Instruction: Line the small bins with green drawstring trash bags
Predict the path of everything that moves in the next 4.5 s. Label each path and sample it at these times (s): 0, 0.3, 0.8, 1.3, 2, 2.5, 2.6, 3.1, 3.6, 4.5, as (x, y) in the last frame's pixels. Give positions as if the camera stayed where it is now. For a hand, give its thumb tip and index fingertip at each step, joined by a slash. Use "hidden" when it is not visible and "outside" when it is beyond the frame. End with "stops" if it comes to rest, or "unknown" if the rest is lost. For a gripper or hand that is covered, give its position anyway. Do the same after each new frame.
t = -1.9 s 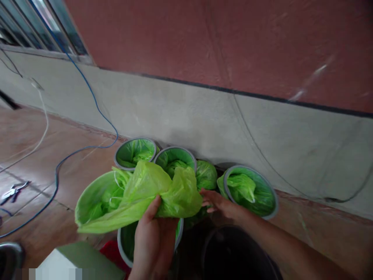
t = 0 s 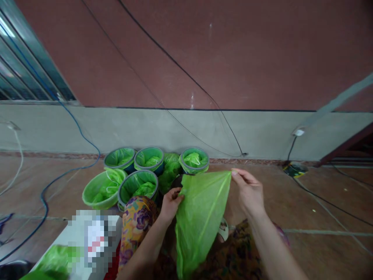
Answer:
green drawstring trash bag: (199, 214) (202, 217) (215, 202) (222, 172) (214, 179) (223, 186) (225, 187) (225, 182) (221, 177) (221, 178)
left hand: (185, 196)/(183, 191) (177, 190)/(174, 184) (216, 217)/(202, 187) (185, 194)/(188, 188) (165, 176)/(167, 177) (171, 186)/(175, 182) (177, 186)/(180, 182) (169, 177)/(169, 176) (171, 177)/(173, 172) (203, 176)/(202, 162)
right hand: (233, 173)/(232, 171) (234, 169)/(233, 168) (222, 149)/(221, 152) (245, 130)/(245, 134) (275, 148)/(275, 150) (274, 154)/(274, 155) (275, 153)/(274, 154) (289, 158)/(288, 158) (282, 164)/(282, 161) (210, 170)/(204, 170)

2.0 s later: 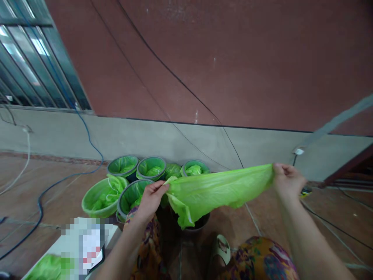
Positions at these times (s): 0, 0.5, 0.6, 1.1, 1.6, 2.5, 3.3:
green drawstring trash bag: (217, 191) (225, 198) (228, 200) (228, 195) (223, 190) (224, 190) (256, 200)
left hand: (171, 185)/(172, 187) (176, 196)/(180, 192) (181, 196)/(184, 192) (174, 187)/(173, 185) (176, 186)/(178, 182) (207, 188)/(206, 174) (208, 218)/(208, 219)
right hand: (275, 165)/(275, 166) (274, 171)/(274, 172) (274, 169)/(274, 171) (288, 175)/(288, 175) (282, 181)/(283, 177) (213, 182)/(209, 181) (279, 157)/(283, 155)

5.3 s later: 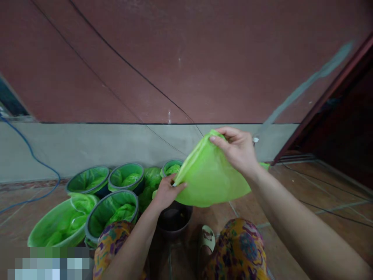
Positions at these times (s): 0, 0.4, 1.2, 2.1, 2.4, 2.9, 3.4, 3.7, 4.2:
green drawstring trash bag: (211, 175) (178, 189) (164, 226) (192, 216) (232, 205) (245, 196) (250, 193) (248, 206) (231, 226)
left hand: (189, 186)/(187, 182) (148, 190)/(149, 185) (123, 215)/(126, 209) unknown
right hand: (209, 138)/(209, 135) (258, 165)/(250, 158) (192, 207)/(189, 209) (234, 199)/(231, 192) (298, 206)/(295, 192) (305, 226)/(299, 208) (343, 225)/(331, 217) (362, 215)/(347, 219) (292, 208)/(292, 222)

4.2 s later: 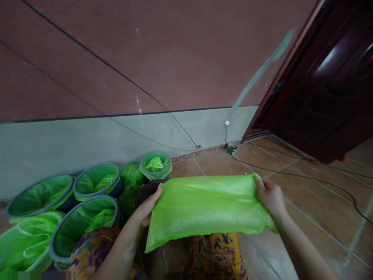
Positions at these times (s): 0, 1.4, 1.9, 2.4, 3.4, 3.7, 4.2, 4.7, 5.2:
green drawstring trash bag: (209, 206) (187, 203) (142, 202) (161, 204) (165, 200) (166, 204) (170, 206) (168, 207) (168, 209)
right hand: (254, 178)/(255, 189) (233, 196)/(234, 196) (172, 207)/(166, 203) (164, 202)/(161, 197) (168, 186)/(170, 188) (162, 195)/(162, 195) (183, 187)/(185, 188) (165, 187)/(166, 189) (165, 191)/(161, 182)

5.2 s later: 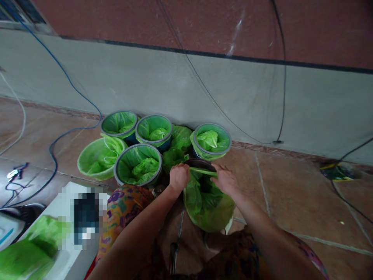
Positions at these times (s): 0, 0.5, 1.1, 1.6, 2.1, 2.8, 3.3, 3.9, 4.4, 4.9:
green drawstring trash bag: (208, 201) (207, 200) (201, 198) (204, 198) (204, 198) (205, 196) (208, 191) (202, 191) (205, 191) (209, 196)
left hand: (188, 169)/(188, 172) (190, 174)/(191, 174) (191, 172)/(193, 174) (198, 176)/(198, 176) (196, 173)/(200, 174) (190, 174)/(194, 174) (181, 171)/(185, 170) (186, 168)/(188, 167) (187, 167)/(191, 166) (185, 166)/(188, 164)
right hand: (212, 179)/(211, 165) (213, 169)/(208, 167) (212, 178)/(209, 164) (209, 171)/(205, 170) (209, 171)/(205, 173) (212, 168)/(208, 169) (223, 166)/(222, 165) (213, 177)/(214, 162) (217, 166)/(216, 168) (218, 177)/(218, 165)

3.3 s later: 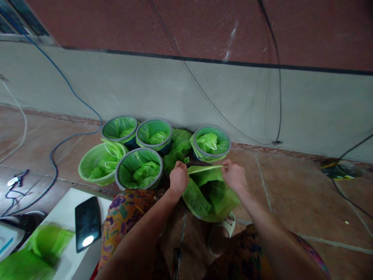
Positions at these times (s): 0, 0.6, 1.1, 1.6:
right hand: (224, 168)/(222, 167) (214, 180)/(215, 164) (218, 168)/(216, 170) (219, 179)/(219, 167)

